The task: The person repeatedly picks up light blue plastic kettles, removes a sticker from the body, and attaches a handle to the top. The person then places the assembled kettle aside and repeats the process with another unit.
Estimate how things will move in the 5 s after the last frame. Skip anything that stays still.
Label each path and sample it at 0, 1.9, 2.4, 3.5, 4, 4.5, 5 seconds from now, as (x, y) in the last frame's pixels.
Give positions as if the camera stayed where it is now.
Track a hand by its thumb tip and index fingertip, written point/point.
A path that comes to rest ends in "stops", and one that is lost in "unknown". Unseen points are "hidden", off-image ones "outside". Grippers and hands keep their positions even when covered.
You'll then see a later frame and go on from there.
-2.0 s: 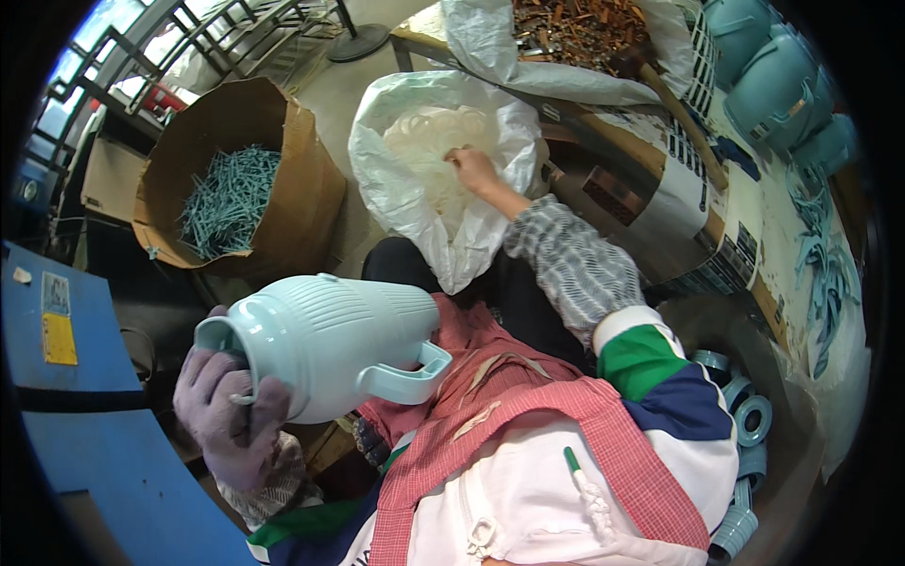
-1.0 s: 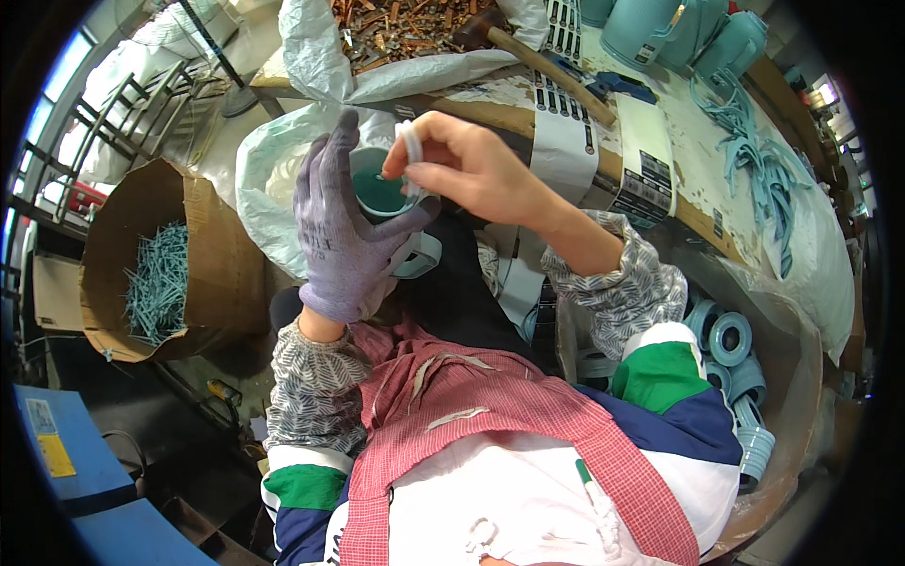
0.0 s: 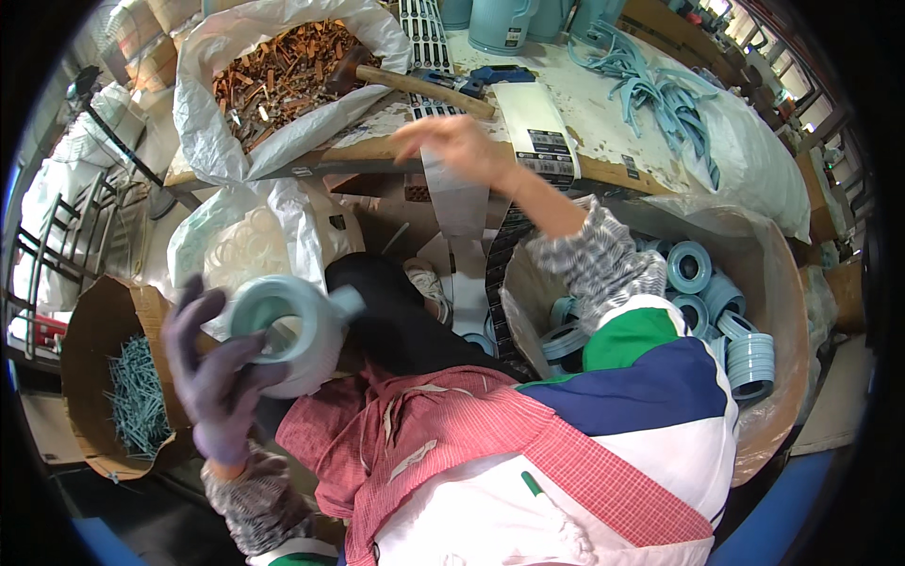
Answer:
light blue plastic kettle: (290, 337) (304, 370) (304, 372) (314, 379) (315, 385) (376, 390) (377, 409)
small black oblong sticker: hidden (276, 348) (259, 357) hidden hidden hidden hidden
copper-colored nameplate: hidden hidden hidden hidden hidden (309, 352) (306, 377)
left hand: (267, 364)/(247, 328) (267, 356)/(229, 324) (220, 290)/(207, 305) (258, 339)/(254, 300) (241, 399)/(232, 395) (315, 369)/(293, 346) (313, 394)/(307, 373)
right hand: (427, 157)/(412, 153) (275, 341)/(282, 336) (371, 242)/(365, 232) (367, 94)/(363, 90) (301, 94)/(306, 85) (324, 355)/(315, 346) (324, 365)/(321, 359)

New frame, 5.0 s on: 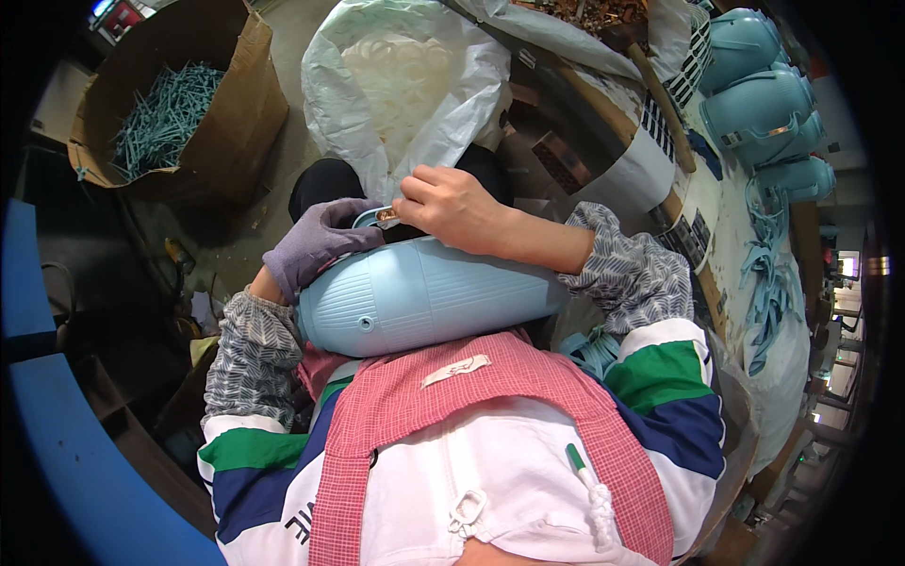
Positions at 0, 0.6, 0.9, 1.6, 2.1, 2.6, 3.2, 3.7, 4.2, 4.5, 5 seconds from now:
light blue plastic kettle: (424, 297) (445, 288) (456, 250) (414, 260) (440, 250) (574, 156) (552, 159) (517, 177) (416, 243) (442, 229) (437, 190)
small black oblong sticker: hidden hidden hidden hidden hidden hidden (480, 146) hidden hidden hidden (332, 271)
black barcode sticker: hidden hidden (551, 268) (532, 303) (552, 256) hidden hidden hidden hidden hidden hidden
copper-colored nameplate: (386, 215) (415, 217) hidden hidden hidden (609, 92) (583, 87) (566, 84) (433, 155) (433, 143) hidden
wooden-handled mallet: (659, 96) (659, 96) (659, 96) (659, 96) (659, 96) (653, 93) (653, 136) (657, 95) stops
round light blue base cap: hidden hidden hidden hidden hidden hidden hidden (650, 376) (626, 380) (656, 340) (681, 211)
left hand: (381, 235)/(382, 212) (393, 219)/(388, 221) (395, 253)/(403, 212) (370, 319)/(354, 269) (398, 296)/(398, 252) (491, 29)/(494, 39) (483, 23)/(481, 35) (464, 21)/(467, 30) (333, 128)/(347, 152) (328, 167)/(350, 179) (253, 192)/(278, 186)
right hand: (414, 220)/(416, 212) (444, 131)/(443, 126) (527, 10)/(522, 9) (406, 305)/(400, 295) (436, 304)/(427, 261) (647, 73)/(661, 72) (651, 123)/(658, 125) (670, 301)/(669, 300) (591, 396)/(613, 368) (624, 346)/(645, 333) (573, 241)/(606, 202)

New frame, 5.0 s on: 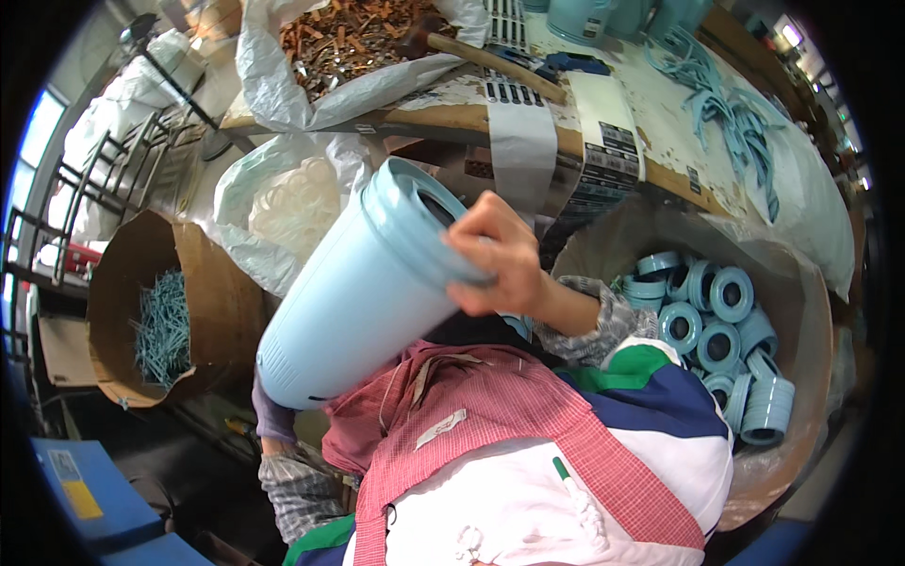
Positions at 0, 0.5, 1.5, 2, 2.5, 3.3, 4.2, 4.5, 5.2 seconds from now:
light blue plastic kettle: (356, 294) (284, 316) (305, 275) (296, 316) (328, 320) (374, 271) (398, 369) stops
copper-colored nameplate: hidden hidden (221, 273) (274, 261) (334, 249) hidden (334, 320) stops
round light blue base cap: (428, 219) (395, 206) (353, 174) (293, 264) (445, 352) hidden hidden hidden hidden
light blue U-shaped handle: hidden hidden hidden hidden hidden (664, 125) (712, 202) (727, 245) (352, 168)
left hand: (254, 365)/(270, 350) (181, 392)/(170, 365) (231, 378)/(244, 354) (230, 380)/(248, 364) (224, 282)/(221, 244) (319, 217)/(311, 213) (328, 431)/(333, 371) (370, 324)/(371, 276) (269, 325)/(295, 304)
right hand: (443, 277)/(434, 231) (359, 195)/(356, 204) (359, 227)/(349, 186) (372, 309)/(342, 321) (486, 77)/(481, 68) (684, 118)/(682, 101) (670, 174)/(679, 161) (713, 159)/(703, 134) (404, 266)/(398, 258)

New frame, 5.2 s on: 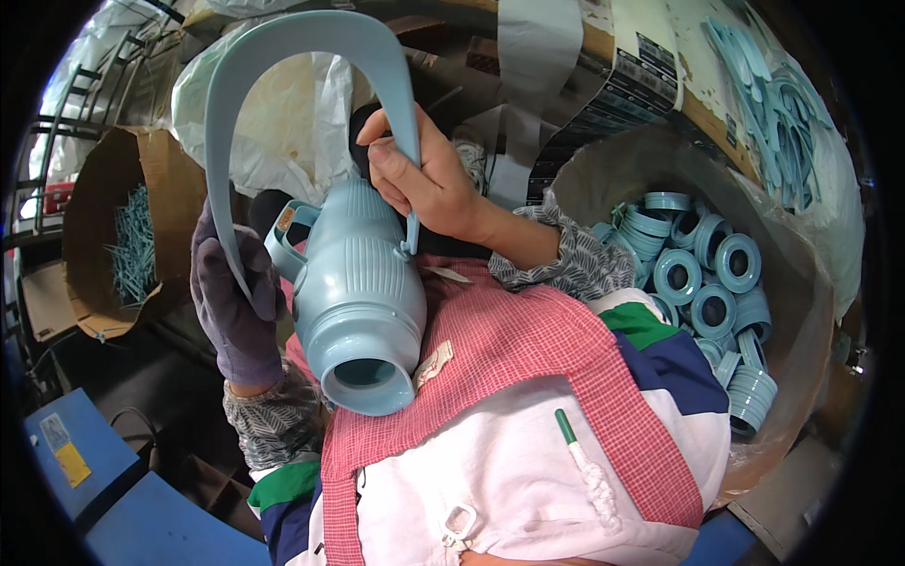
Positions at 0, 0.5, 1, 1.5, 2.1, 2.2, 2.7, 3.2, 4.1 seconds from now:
light blue plastic kettle: (358, 283) (351, 311) (350, 297) (249, 169) outside outside hidden hidden hidden
black barcode sticker: hidden hidden hidden hidden (714, 8) outside hidden hidden hidden
light blue U-shaped handle: (311, 31) (216, 201) (208, 195) (92, 406) hidden hidden hidden hidden hidden
light blue plastic kettle: hidden hidden hidden hidden hidden hidden hidden (414, 486) (226, 274)
black barcode sticker: hidden hidden hidden hidden hidden hidden hidden (527, 55) (376, 178)
left hand: (197, 240)/(235, 207) (283, 327)/(278, 307) (271, 303)/(270, 282) (145, 291)/(147, 274) (268, 189)/(279, 165) (275, 189)/(284, 165) (289, 211)/(292, 187) (380, 428)/(371, 437) (324, 320)/(319, 312)
right hand: (371, 157)/(365, 146) (315, 239)/(305, 235) (317, 212)/(305, 218) (301, 10)/(298, 5) unknown

